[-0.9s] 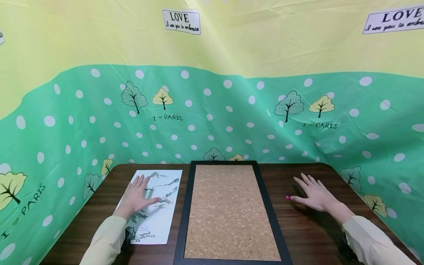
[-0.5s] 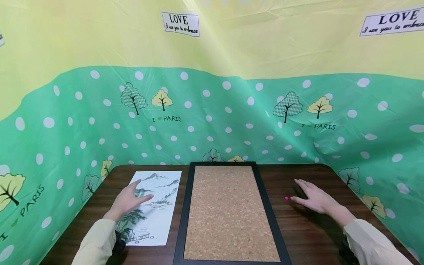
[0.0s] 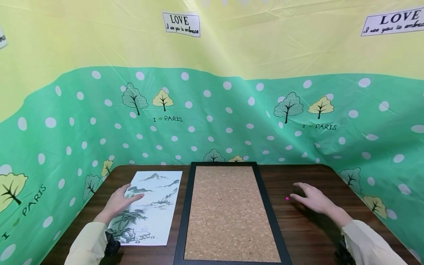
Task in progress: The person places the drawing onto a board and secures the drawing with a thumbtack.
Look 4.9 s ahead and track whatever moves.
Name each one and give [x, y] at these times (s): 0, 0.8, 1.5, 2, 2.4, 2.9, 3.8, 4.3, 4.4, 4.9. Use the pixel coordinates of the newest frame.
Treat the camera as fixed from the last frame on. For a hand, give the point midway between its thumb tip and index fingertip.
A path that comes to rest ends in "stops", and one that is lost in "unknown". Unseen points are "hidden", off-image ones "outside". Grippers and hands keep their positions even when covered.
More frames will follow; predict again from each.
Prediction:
ink landscape drawing on white paper: [150, 205] [150, 205] [150, 204] [150, 203] [148, 208] [146, 207] [165, 193] [189, 190] [194, 190] [218, 196]
pink thumbtack: [288, 199] [287, 198] [287, 199] [288, 199] [289, 200] [288, 198] [281, 195] stops
left hand: [140, 191] [131, 199] [128, 206] [128, 206] [123, 209] [121, 205] [142, 196] [167, 194] [172, 194] [196, 199]
right hand: [301, 191] [297, 198] [294, 199] [295, 200] [296, 202] [295, 199] [289, 196] stops

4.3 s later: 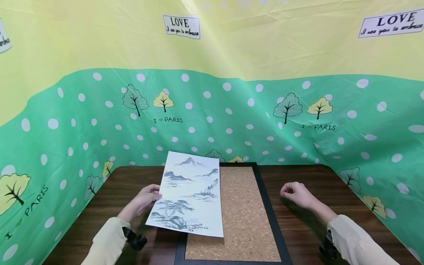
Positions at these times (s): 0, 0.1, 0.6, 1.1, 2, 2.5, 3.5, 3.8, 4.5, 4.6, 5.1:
ink landscape drawing on white paper: [189, 191] [195, 190] [218, 196] [227, 208] stops
pink thumbtack: [281, 195] [281, 195] [278, 196] [278, 197] [278, 197] [279, 195] [262, 178] [251, 172] [234, 175] [232, 176] [228, 175]
left hand: [168, 195] [172, 195] [196, 199] [204, 205] [206, 206] [197, 199] [194, 205] stops
right hand: [289, 195] [288, 196] [286, 197] [285, 198] [285, 198] [287, 195] [269, 178] [258, 172] [240, 176] [238, 177] [235, 175]

